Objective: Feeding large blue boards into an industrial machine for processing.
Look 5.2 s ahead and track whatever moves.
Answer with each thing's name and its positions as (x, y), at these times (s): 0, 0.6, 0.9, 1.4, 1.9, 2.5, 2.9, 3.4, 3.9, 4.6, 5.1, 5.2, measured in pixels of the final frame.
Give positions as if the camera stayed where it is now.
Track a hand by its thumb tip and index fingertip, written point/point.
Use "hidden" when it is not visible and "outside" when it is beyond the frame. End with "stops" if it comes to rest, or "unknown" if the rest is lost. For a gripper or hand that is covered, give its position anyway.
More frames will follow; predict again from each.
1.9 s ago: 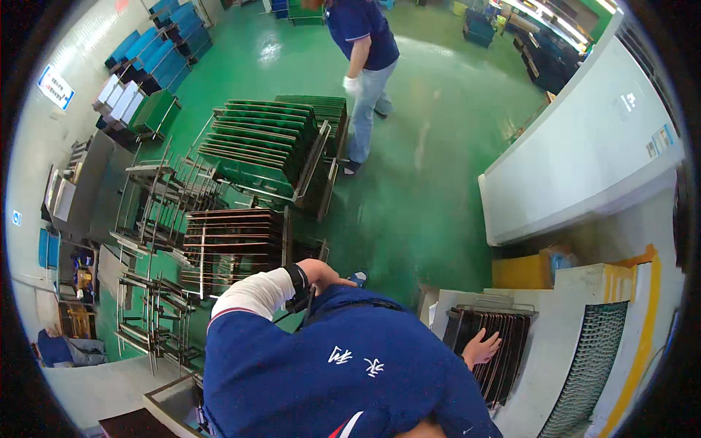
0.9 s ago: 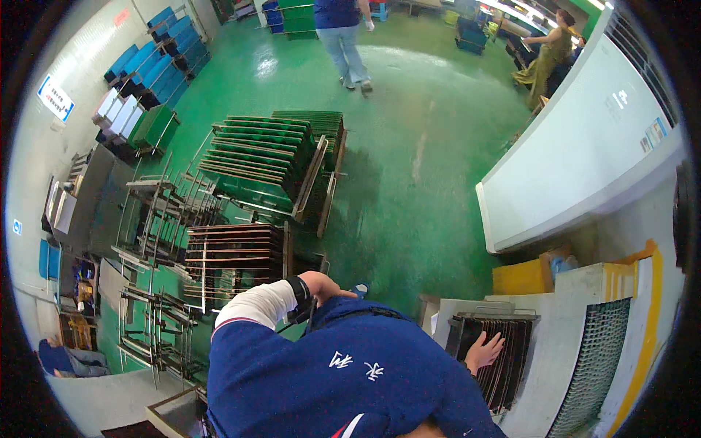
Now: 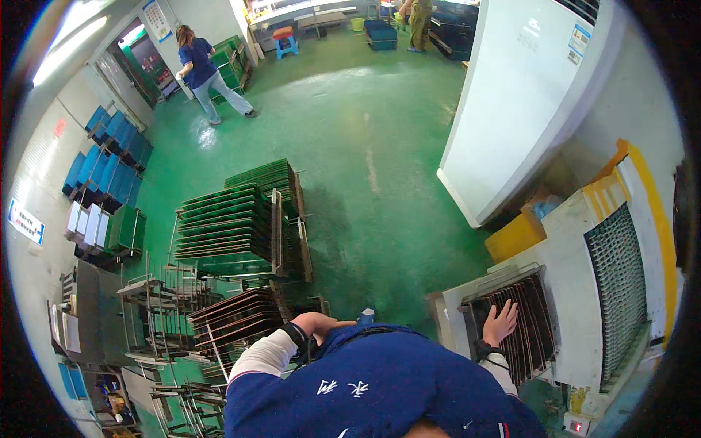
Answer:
left hand: (346, 338)/(353, 326) (325, 355)/(354, 327) (318, 358)/(354, 327) (327, 356)/(355, 327) (327, 352)/(355, 328) (334, 352)/(355, 332) (324, 358)/(357, 327) (326, 359)/(356, 328) (341, 345)/(356, 333) (325, 353)/(349, 327) (330, 346)/(349, 326) (328, 346)/(347, 328)

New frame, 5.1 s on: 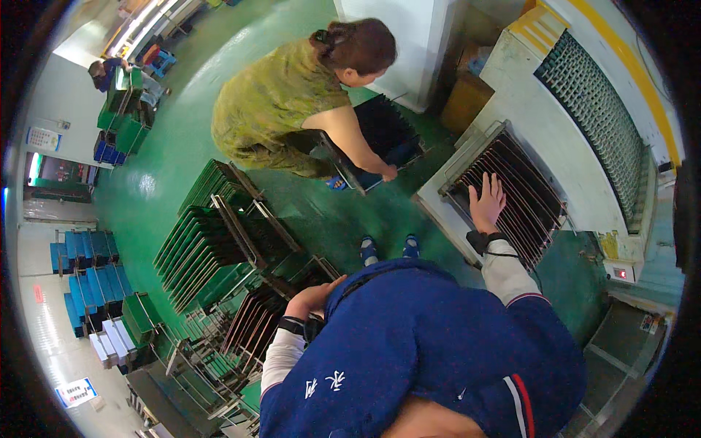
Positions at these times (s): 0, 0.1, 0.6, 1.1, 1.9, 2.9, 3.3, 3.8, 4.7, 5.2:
left hand: (338, 305)/(344, 276) (338, 305)/(345, 278) (336, 305)/(344, 276) (339, 306)/(349, 275) (353, 300)/(364, 271) (364, 294)/(381, 258) (362, 296)/(383, 259) (362, 295)/(383, 261) (345, 272)/(370, 244) (329, 275)/(351, 248)

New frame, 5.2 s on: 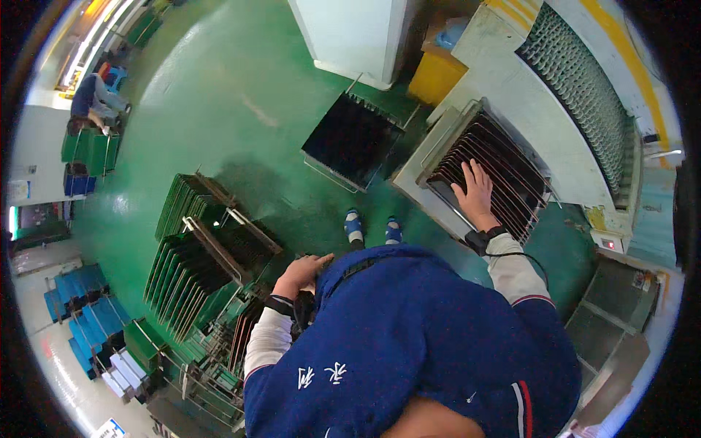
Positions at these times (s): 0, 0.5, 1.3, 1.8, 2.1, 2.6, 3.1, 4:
left hand: (316, 283)/(333, 254) (335, 262)/(350, 239) (367, 262)/(377, 243) (367, 239)/(375, 225) (364, 237)/(368, 229) (366, 243)/(366, 233) (367, 238)/(361, 243) (345, 231)/(342, 216)
right hand: (456, 185)/(467, 163) (475, 163)/(489, 145) (480, 156)/(487, 141) (480, 156)/(488, 142) (479, 157)/(487, 144) (477, 158)/(488, 142) (480, 152)/(488, 141) (483, 149)/(490, 148)

